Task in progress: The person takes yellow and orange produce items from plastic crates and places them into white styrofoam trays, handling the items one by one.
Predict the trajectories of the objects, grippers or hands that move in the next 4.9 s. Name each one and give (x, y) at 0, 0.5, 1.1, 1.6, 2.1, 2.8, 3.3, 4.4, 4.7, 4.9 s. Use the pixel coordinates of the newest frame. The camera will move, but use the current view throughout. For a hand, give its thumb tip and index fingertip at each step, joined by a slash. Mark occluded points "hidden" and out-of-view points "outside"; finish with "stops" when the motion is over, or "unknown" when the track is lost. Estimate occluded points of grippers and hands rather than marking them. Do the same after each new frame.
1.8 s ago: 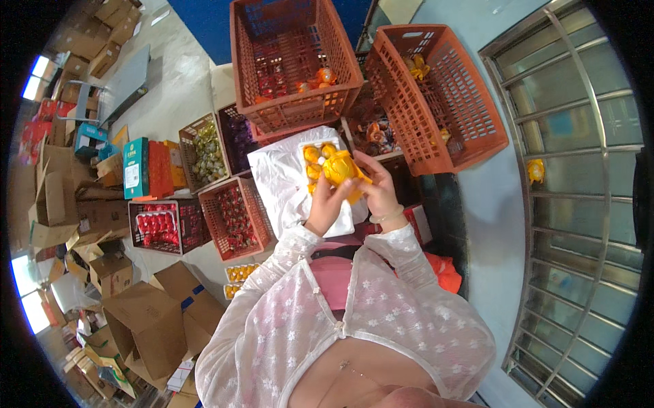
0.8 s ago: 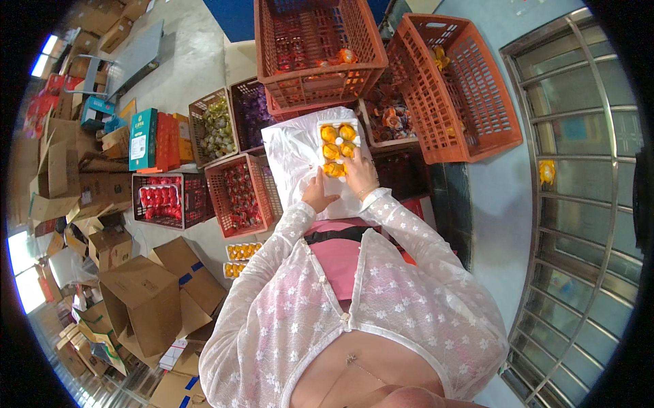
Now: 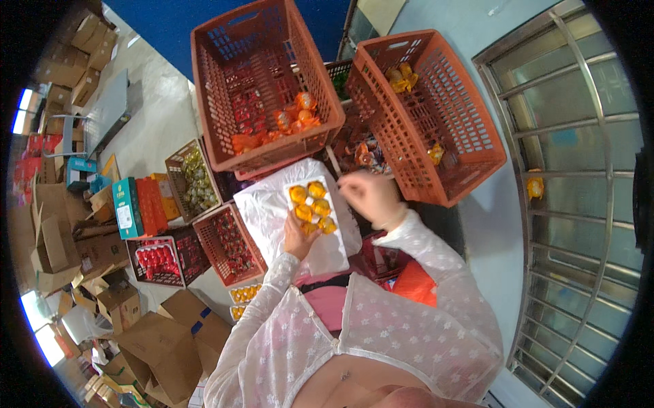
yellow wrapped produce item: (402, 81) (395, 80) (428, 105) (326, 235) (315, 241) stops
yellow wrapped produce item: (407, 71) (407, 71) (407, 71) (407, 71) (407, 71) (407, 71) (406, 76) (368, 210) (335, 239) (331, 237)
left hand: (320, 232)/(290, 210) (320, 243)/(287, 219) (325, 233)/(291, 210) (305, 219)/(287, 204) (309, 244)/(304, 230) (320, 245)/(293, 224) (319, 250)/(296, 234) (319, 234)/(297, 216) (316, 237)/(286, 221) (318, 251)/(287, 228)
right hand: (347, 189)/(347, 182) (388, 81)/(393, 77) (429, 96)/(437, 88) (342, 228)/(334, 223) (316, 242)/(315, 237) (340, 201)/(345, 201) (410, 80)/(416, 76) (384, 210)/(378, 192) (337, 244)/(336, 231) (330, 238)/(328, 234)

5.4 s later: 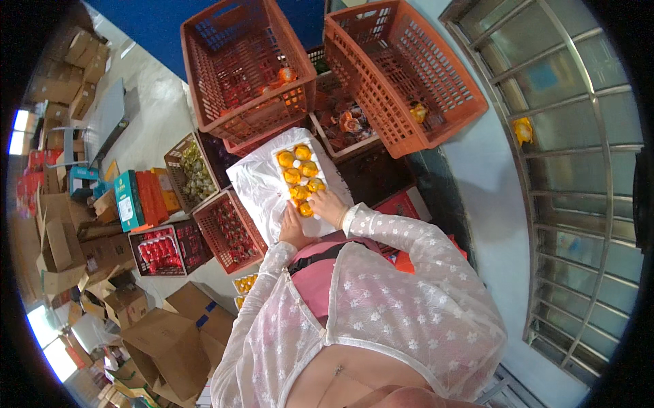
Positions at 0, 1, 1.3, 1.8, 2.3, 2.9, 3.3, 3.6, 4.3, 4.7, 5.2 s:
yellow wrapped produce item: (418, 113) (409, 107) (412, 82) (322, 205) (309, 225) stops
yellow wrapped produce item: (523, 131) (523, 131) (523, 131) (523, 131) (523, 131) (523, 131) (523, 131) (523, 131) (523, 131) (523, 127) (470, 167)
left hand: (319, 239)/(287, 201) (320, 245)/(286, 206) (322, 240)/(288, 202) (321, 236)/(288, 200) (313, 239)/(297, 217) (313, 236)/(301, 224) (311, 236)/(305, 233) (314, 235)/(301, 228) (308, 226)/(295, 219) (311, 226)/(295, 221) (314, 226)/(297, 221)
right hand: (317, 206)/(316, 203) (407, 108)/(407, 110) (415, 82)/(420, 80) (336, 203)/(336, 191) (317, 230)/(318, 216) (316, 227)/(315, 220) (313, 225)/(312, 222) (335, 212)/(334, 206) (525, 134)/(534, 129) (526, 133)/(533, 131) (474, 176)/(482, 165)

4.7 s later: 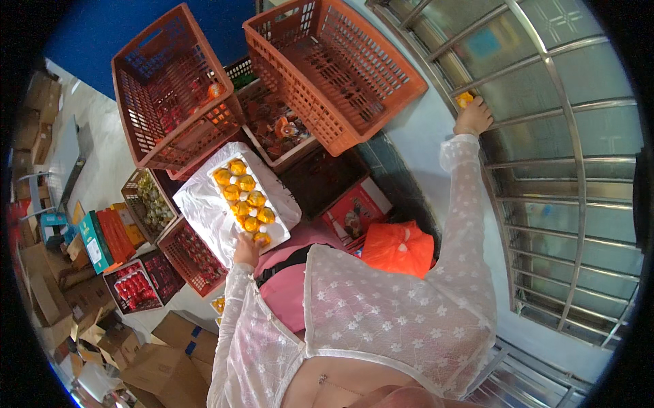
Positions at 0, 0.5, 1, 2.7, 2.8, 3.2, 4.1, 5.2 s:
white foam tray of yellow items: (246, 202) (253, 201) (255, 198) (259, 195) (259, 194) (261, 195) (257, 196) (225, 239)
yellow wrapped produce item: (465, 100) (404, 152) (283, 223) stops
left hand: (263, 239)/(247, 236) (266, 238)/(250, 236) (268, 234)/(252, 236) (271, 232)/(252, 233) (271, 232)/(252, 233) (271, 233)/(251, 233) (265, 235)/(249, 232) (231, 265)/(220, 264)
right hand: (470, 106)/(477, 103) (412, 161)/(420, 148) (285, 228)/(282, 214) (278, 228)/(276, 228) (279, 228)/(277, 228) (287, 231)/(281, 225) (305, 203)/(305, 206) (223, 250)/(224, 240)

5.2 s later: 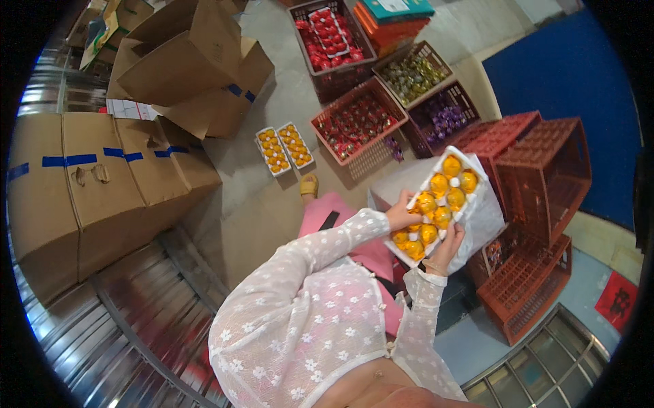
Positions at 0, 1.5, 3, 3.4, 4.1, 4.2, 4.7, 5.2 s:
white foam tray of yellow items: (436, 207) (294, 141) stops
white foam tray: hidden hidden (331, 365) (334, 356) (471, 226) (474, 224) (464, 226) (455, 228)
left hand: (421, 219)/(413, 198) (310, 224)/(301, 204) (353, 231)/(352, 233) (366, 201)/(359, 199) (440, 197)/(437, 194) (438, 202)/(437, 192) (464, 213)/(473, 182) (454, 210)/(463, 191)
right hand: (451, 225)/(452, 221) (297, 180)/(299, 176) (314, 337)/(318, 338) (341, 360)/(341, 363) (430, 245)/(438, 229) (432, 244)/(442, 229) (559, 204)/(560, 200) (524, 206)/(531, 202)

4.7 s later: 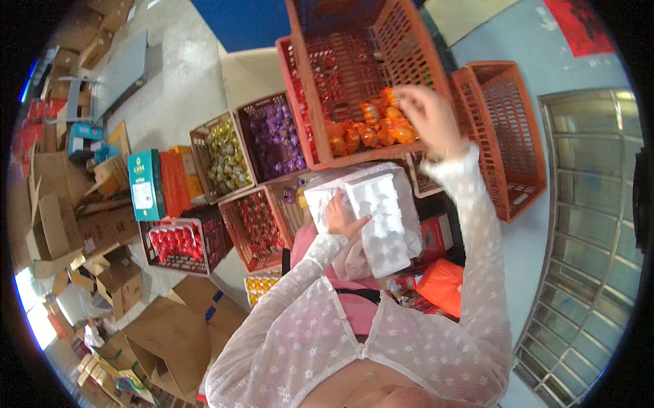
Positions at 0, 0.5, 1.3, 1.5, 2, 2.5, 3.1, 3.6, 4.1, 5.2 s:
white foam tray: (378, 222) (376, 230) (375, 232) (372, 231) (372, 234) (372, 237) (372, 235) (366, 234) (365, 232) (366, 238)
orange wrapped produce item: hidden hidden (386, 204) (383, 206) (361, 196) stops
orange wrapped produce item: hidden hidden hidden hidden hidden hidden (391, 113) (379, 101) (431, 163) (371, 199)
left hand: (365, 216)/(337, 189) (359, 220)/(345, 193) (351, 220)/(332, 193) (348, 218)/(326, 192) (358, 220)/(335, 186) (357, 220)/(337, 187) (355, 223)/(338, 188) stops
right hand: (404, 103)/(400, 93) (397, 104)/(397, 86) (396, 207)/(381, 193) (389, 210)/(376, 194) (363, 202)/(367, 189) (356, 202)/(356, 197) (381, 88)/(382, 91) (380, 109)/(382, 97) (443, 165)/(422, 144) (369, 200)/(368, 196)

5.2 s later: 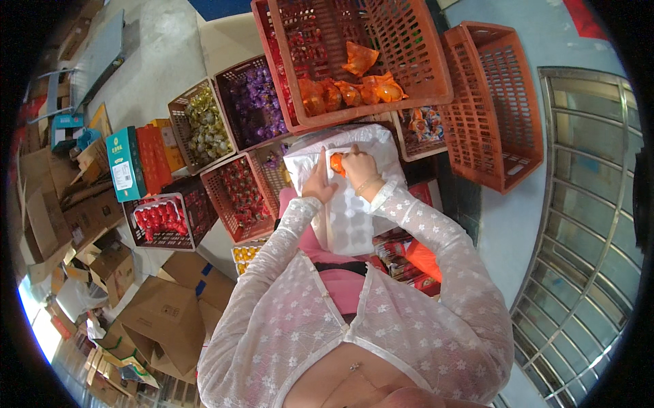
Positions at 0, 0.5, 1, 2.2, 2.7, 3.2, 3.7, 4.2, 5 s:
orange wrapped produce item: (359, 58) (359, 58) (356, 53) (343, 182) stops
orange wrapped produce item: (388, 90) (388, 90) (388, 90) (388, 90) (388, 90) (388, 90) (393, 91) (371, 58) (365, 175)
left hand: (335, 186)/(320, 148) (335, 186)/(320, 148) (338, 187)/(324, 150) (332, 173)/(322, 153) (340, 185)/(322, 155) (341, 183)/(322, 155) (344, 186)/(323, 157) (345, 185)/(324, 156) (343, 181)/(321, 153)
right hand: (352, 163)/(351, 158) (349, 65)/(348, 66) (352, 60)/(354, 50) (343, 187)/(344, 172) (340, 185)/(342, 177) (342, 185)/(344, 182) (388, 98)/(393, 83) (374, 53)/(377, 52) (363, 182)/(370, 169)

